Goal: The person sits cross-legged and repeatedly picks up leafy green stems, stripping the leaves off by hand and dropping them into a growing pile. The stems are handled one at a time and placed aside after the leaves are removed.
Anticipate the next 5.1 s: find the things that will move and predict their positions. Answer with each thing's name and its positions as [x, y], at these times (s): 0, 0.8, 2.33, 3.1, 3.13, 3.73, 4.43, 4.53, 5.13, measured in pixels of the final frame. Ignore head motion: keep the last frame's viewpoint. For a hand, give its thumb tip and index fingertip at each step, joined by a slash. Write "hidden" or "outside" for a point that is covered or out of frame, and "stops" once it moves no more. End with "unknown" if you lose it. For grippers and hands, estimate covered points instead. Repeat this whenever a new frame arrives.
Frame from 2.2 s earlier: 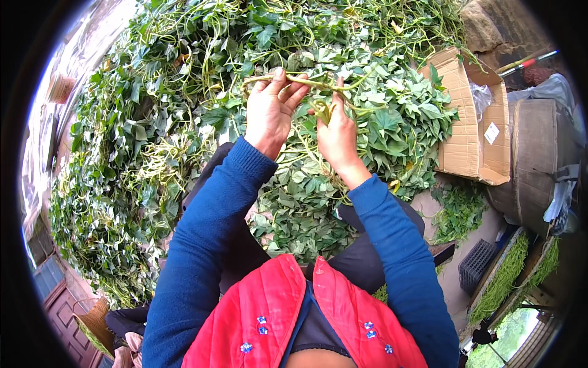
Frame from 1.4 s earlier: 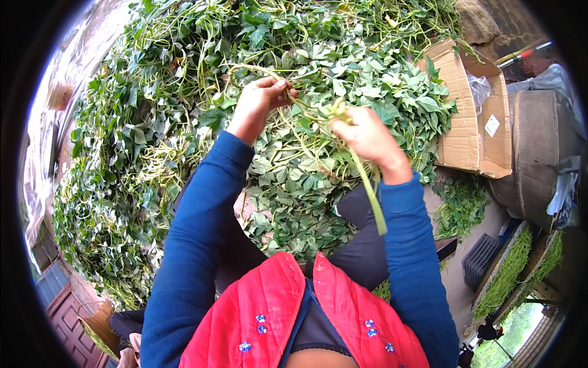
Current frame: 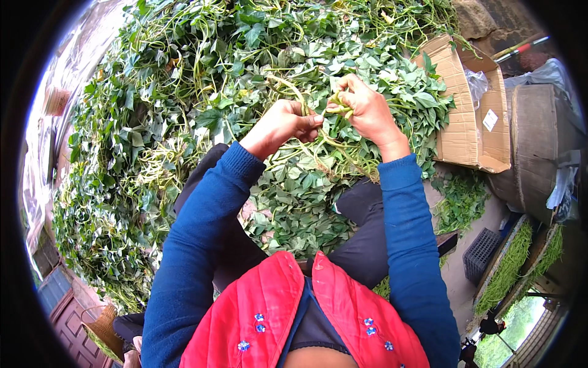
long bare vine stem: [308, 115] [303, 94] [308, 102] [306, 105] [305, 105] [294, 96] [283, 77] [290, 78] [312, 95]
bunch of green stalks: [341, 108] [340, 107] [343, 109] [381, 95] [375, 96] [365, 110] [392, 123] [409, 101] [361, 96]
left hand: [322, 119]/[319, 125] [313, 91]/[313, 107] [325, 106]/[316, 123] [319, 106]/[313, 121] [316, 101]/[312, 115] [320, 95]/[323, 86] [299, 79]/[303, 76] [297, 76]/[304, 74] [313, 87]/[320, 92]
right hand: [341, 104]/[342, 99] [339, 108]/[333, 105] [342, 111]/[337, 105] [360, 90]/[357, 92] [354, 95]/[350, 98] [342, 94]/[337, 104] [375, 91]/[365, 102] [382, 86]/[377, 86] [332, 101]/[331, 100]

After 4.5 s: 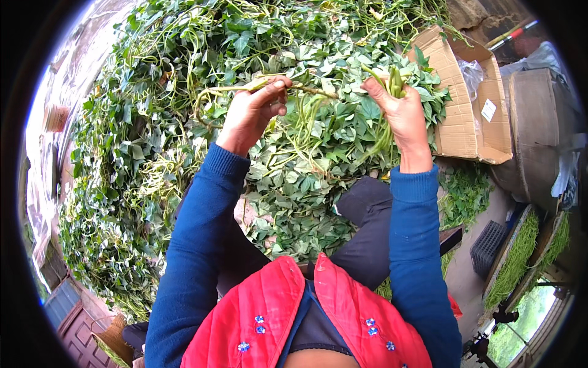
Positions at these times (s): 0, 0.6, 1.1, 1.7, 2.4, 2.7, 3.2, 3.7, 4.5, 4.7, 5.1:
long bare vine stem: [271, 86] [294, 100] [278, 87] [282, 81] [287, 100] [295, 102] [301, 99] [315, 115] [273, 86] [280, 87] [282, 87]
bunch of green stalks: [393, 97] [345, 96] [323, 112] [313, 104] [344, 106] [324, 108] [319, 113] [341, 111] [325, 106] [321, 105] [330, 104]
left hand: [277, 82]/[285, 80] [294, 92]/[303, 97] [275, 79]/[277, 78] [281, 77]/[285, 74] [282, 86]/[294, 80] [296, 94]/[301, 95] [306, 106]/[304, 99] [316, 132]/[312, 128] [269, 78]/[276, 80] [286, 88]/[291, 83] [293, 93]/[287, 86]
right hand: [363, 84]/[359, 84] [315, 104]/[315, 103] [303, 115]/[313, 114] [296, 106]/[304, 112] [318, 107]/[315, 102] [307, 116]/[314, 114] [323, 119]/[331, 119] [333, 119]/[340, 116] [304, 114]/[314, 104] [304, 113]/[311, 105] [313, 110]/[323, 100]

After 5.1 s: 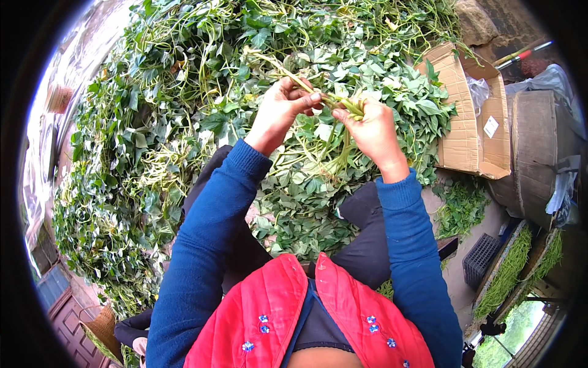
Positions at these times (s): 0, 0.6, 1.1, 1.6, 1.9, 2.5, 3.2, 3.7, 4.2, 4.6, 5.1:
long bare vine stem: [308, 89] [309, 95] [310, 93] [311, 112] [314, 112] [315, 101] [306, 88] [300, 82] [307, 95] [318, 104] [300, 90]
bunch of green stalks: [352, 110] [383, 100] [360, 128] [347, 107] [381, 103] [352, 111] [354, 117] [328, 118] [345, 114] [355, 114] [349, 130]
left hand: [319, 97]/[312, 88] [318, 105]/[314, 95] [297, 79]/[309, 73] [320, 107]/[319, 120] [319, 103]/[315, 116] [320, 100]/[317, 109] [307, 80]/[304, 88] [301, 74]/[299, 80] [317, 97]/[316, 104] [331, 119]/[326, 129] [290, 77]/[301, 85]
right hand: [335, 115]/[345, 106] [363, 98]/[370, 98] [337, 120]/[323, 119] [346, 107]/[346, 104] [357, 96]/[356, 97] [336, 119]/[342, 112] [333, 121]/[343, 118] [310, 122]/[316, 119] [327, 118]/[328, 118] [361, 117]/[359, 111] [328, 124]/[323, 121]

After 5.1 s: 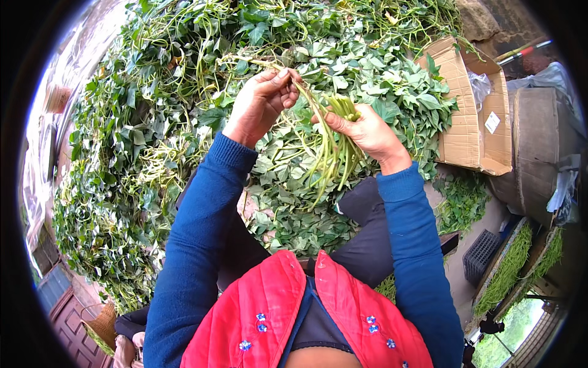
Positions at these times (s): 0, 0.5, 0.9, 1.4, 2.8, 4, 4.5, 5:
long bare vine stem: [297, 83] [307, 98] [292, 87] [302, 97] [294, 85] [291, 94] [293, 89] [300, 98]
bunch of green stalks: [347, 124] [349, 98] [337, 119] [345, 112] [337, 133] [373, 96] [342, 117] [354, 96]
left hand: [286, 70]/[298, 78] [327, 112]/[317, 128] [304, 84]/[297, 98] [321, 97]/[317, 116] [299, 80]/[308, 90] [309, 100]/[307, 119] [306, 88]/[305, 105] [327, 118]/[316, 132]
right hand: [325, 118]/[320, 114] [359, 93]/[354, 89] [317, 129]/[330, 124] [334, 114]/[341, 109] [318, 120]/[308, 116] [358, 87]/[354, 90] [326, 108]/[319, 107] [354, 98]/[353, 94]

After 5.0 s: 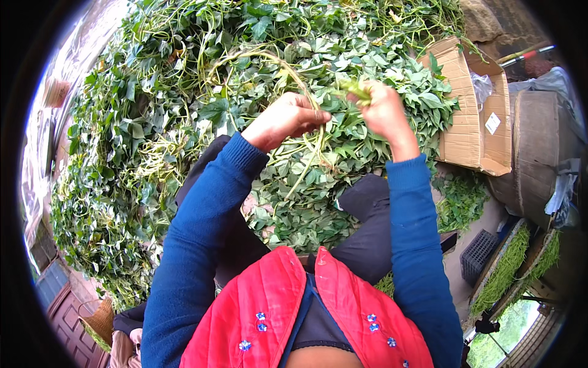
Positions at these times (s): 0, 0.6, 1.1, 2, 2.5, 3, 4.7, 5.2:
long bare vine stem: [305, 92] [289, 75] [309, 107] [299, 135] [391, 102] hidden hidden hidden
bunch of green stalks: [358, 92] [342, 139] [488, 159] hidden hidden hidden hidden hidden
leafy vine stem with roots: hidden hidden hidden hidden [295, 133] [295, 133] [344, 107] [335, 98]
left hand: [332, 114]/[320, 127] [329, 94]/[327, 108] [343, 167]/[336, 181] [334, 241]/[329, 235] [277, 183]/[284, 165] [270, 101]/[278, 67] [323, 112]/[334, 110] [319, 103]/[332, 99]
right hand: [358, 94]/[358, 90] [324, 126]/[322, 122] [478, 168]/[480, 159] [296, 151]/[312, 127] [428, 108]/[401, 106] unknown

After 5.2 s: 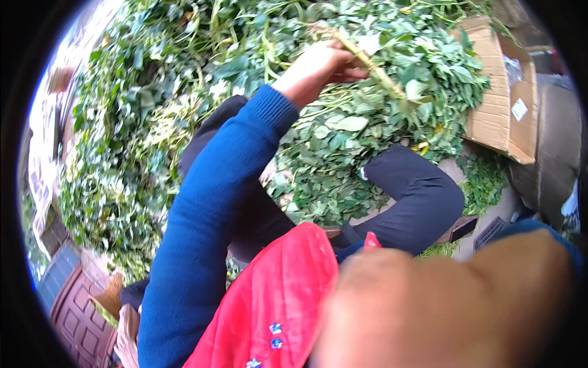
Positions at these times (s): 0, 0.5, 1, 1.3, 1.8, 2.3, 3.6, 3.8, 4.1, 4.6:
leafy vine stem with roots: [363, 58] [328, 27] [311, 8] [300, 9] [312, 13] [389, 38] [286, 6] [292, 3] [300, 5] [291, 7]
left hand: [351, 57]/[364, 55] [315, 12]/[327, 14] outside outside outside [389, 62]/[393, 44] outside outside/[335, 1] outside/[340, 2] outside/[324, 11]
right hand: [375, 269]/[385, 260] [417, 65]/[415, 49] [418, 57]/[414, 54] [437, 52]/[441, 34] [436, 50]/[428, 52] [431, 29]/[420, 21] [389, 72]/[387, 70] [409, 58]/[401, 58] [423, 51]/[410, 48] [432, 44]/[427, 45]

